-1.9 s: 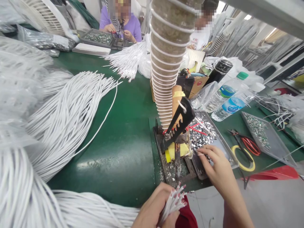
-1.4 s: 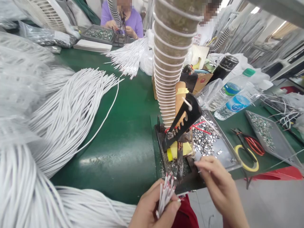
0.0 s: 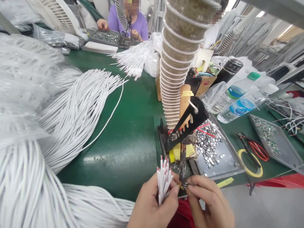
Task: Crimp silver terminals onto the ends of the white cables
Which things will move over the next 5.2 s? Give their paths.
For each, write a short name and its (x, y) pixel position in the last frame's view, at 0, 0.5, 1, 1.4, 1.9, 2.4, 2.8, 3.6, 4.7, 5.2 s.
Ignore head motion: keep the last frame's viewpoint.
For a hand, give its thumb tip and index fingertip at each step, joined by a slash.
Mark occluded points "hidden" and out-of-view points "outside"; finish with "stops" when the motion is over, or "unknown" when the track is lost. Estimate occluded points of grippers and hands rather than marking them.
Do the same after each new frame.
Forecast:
bundle of white cables: (163, 181) (168, 191) (177, 205) (177, 206) (168, 202) (159, 198) (159, 193) (156, 185) (174, 202) (170, 198)
thin solder wire: (189, 184) (197, 205) (205, 209) (195, 213) (201, 193) (205, 179) (198, 181) (187, 186) hidden hidden
small silver terminal: (185, 184) (185, 196) hidden hidden hidden hidden hidden hidden hidden hidden
small silver terminal: hidden hidden hidden hidden (198, 152) (198, 171) (184, 192) (185, 184) hidden hidden
left hand: (175, 185)/(176, 192) (177, 195)/(179, 200) (187, 207)/(189, 213) (184, 208)/(186, 217) unknown
right hand: (191, 189)/(189, 192) (190, 196)/(190, 196) (197, 200)/(195, 204) (193, 207)/(186, 206) (200, 152)/(198, 152) (202, 173)/(198, 174) (191, 195)/(187, 195) (191, 190)/(188, 192) (188, 199)/(187, 205) (205, 160)/(201, 158)

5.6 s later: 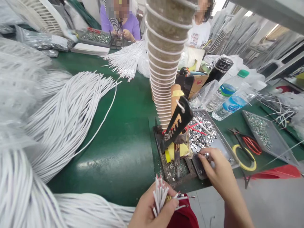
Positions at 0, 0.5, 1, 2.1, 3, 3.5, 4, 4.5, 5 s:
bundle of white cables: (163, 197) (158, 194) (154, 186) (153, 181) (175, 206) (168, 204) (162, 201) (159, 195) (154, 189)
thin solder wire: hidden hidden (183, 187) hidden (196, 209) (201, 179) (205, 160) (195, 174) (183, 191)
small silver terminal: (199, 154) (180, 191) (182, 183) (182, 181) hidden hidden hidden hidden hidden
small silver terminal: hidden hidden hidden hidden hidden hidden (200, 152) (183, 188) (183, 184)
right hand: (201, 154)/(200, 155) (185, 191)/(183, 194) (190, 189)/(187, 194) (185, 189)/(182, 192) (186, 203)/(187, 208) (202, 158)/(198, 155) (204, 157)/(199, 152) (190, 187)/(187, 190) (193, 190)/(188, 192)

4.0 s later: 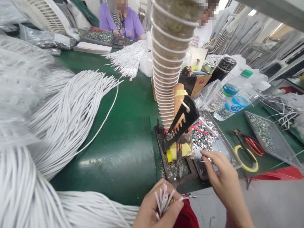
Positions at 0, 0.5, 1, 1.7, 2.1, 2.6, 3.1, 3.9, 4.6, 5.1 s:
bundle of white cables: (163, 201) (160, 194) (156, 189) (156, 189) (158, 188) (158, 188) (172, 205) (157, 186) (175, 209) (177, 208)
thin solder wire: (206, 160) (197, 174) (185, 191) (185, 189) (184, 188) (185, 190) (196, 208) (187, 184) (198, 208) (198, 208)
small silver terminal: (201, 153) (185, 188) (184, 184) (183, 183) (183, 185) (184, 186) (184, 185) (183, 183) hidden hidden
left hand: (177, 198)/(178, 205) (175, 190)/(174, 197) (174, 186)/(173, 193) (174, 188)/(173, 192) (173, 186)/(172, 190) (177, 188)/(173, 193) (187, 206)/(180, 208) (174, 184)/(172, 191) (186, 207)/(186, 216) unknown
right hand: (205, 157)/(201, 152) (192, 187)/(189, 190) (194, 190)/(189, 192) (189, 187)/(186, 191) (193, 190)/(189, 193) (191, 190)/(188, 195) (188, 199)/(184, 193) (193, 188)/(188, 193) (192, 198)/(189, 201) (195, 200)/(187, 197)

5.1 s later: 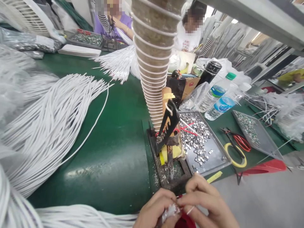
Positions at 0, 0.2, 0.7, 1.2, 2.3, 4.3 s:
bundle of white cables: (170, 212) (165, 210) (156, 207) (152, 201) (152, 199) hidden
thin solder wire: (190, 210) (199, 166) (197, 184) hidden hidden (201, 157)
small silver terminal: hidden (194, 161) (191, 173) (176, 194) (177, 190) hidden
right hand: (187, 203)/(180, 200) (197, 165)/(194, 164) (196, 176)/(193, 177) (185, 194)/(178, 195) (183, 193)/(180, 200) (200, 156)/(195, 153)

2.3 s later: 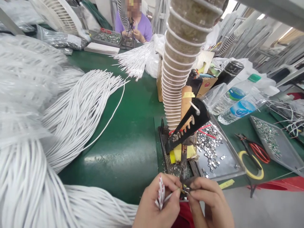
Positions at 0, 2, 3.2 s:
bundle of white cables: (161, 193) hidden (157, 187)
thin solder wire: hidden (212, 160) (191, 187)
small silver terminal: hidden (208, 151) (186, 183)
right hand: (192, 193)/(190, 199) (211, 158)/(206, 156) (192, 190)/(190, 194)

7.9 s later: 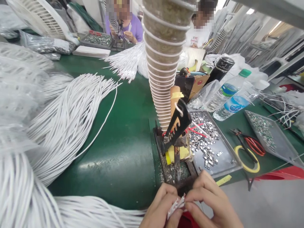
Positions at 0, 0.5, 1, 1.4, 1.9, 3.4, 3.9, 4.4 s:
bundle of white cables: (176, 206) (168, 204) (161, 201) (158, 199) (153, 191) (178, 209) (170, 206) (162, 204)
thin solder wire: hidden (206, 169) hidden hidden hidden (200, 216) (209, 164) (208, 176)
small silver terminal: hidden hidden (201, 165) (183, 194) (183, 187) hidden hidden hidden
right hand: (186, 199)/(186, 204) (203, 169)/(199, 165) (205, 167)/(202, 167) (189, 193)/(184, 195) (191, 192)/(188, 197) (189, 210)/(186, 208) (206, 161)/(201, 159) (204, 166)/(203, 165)

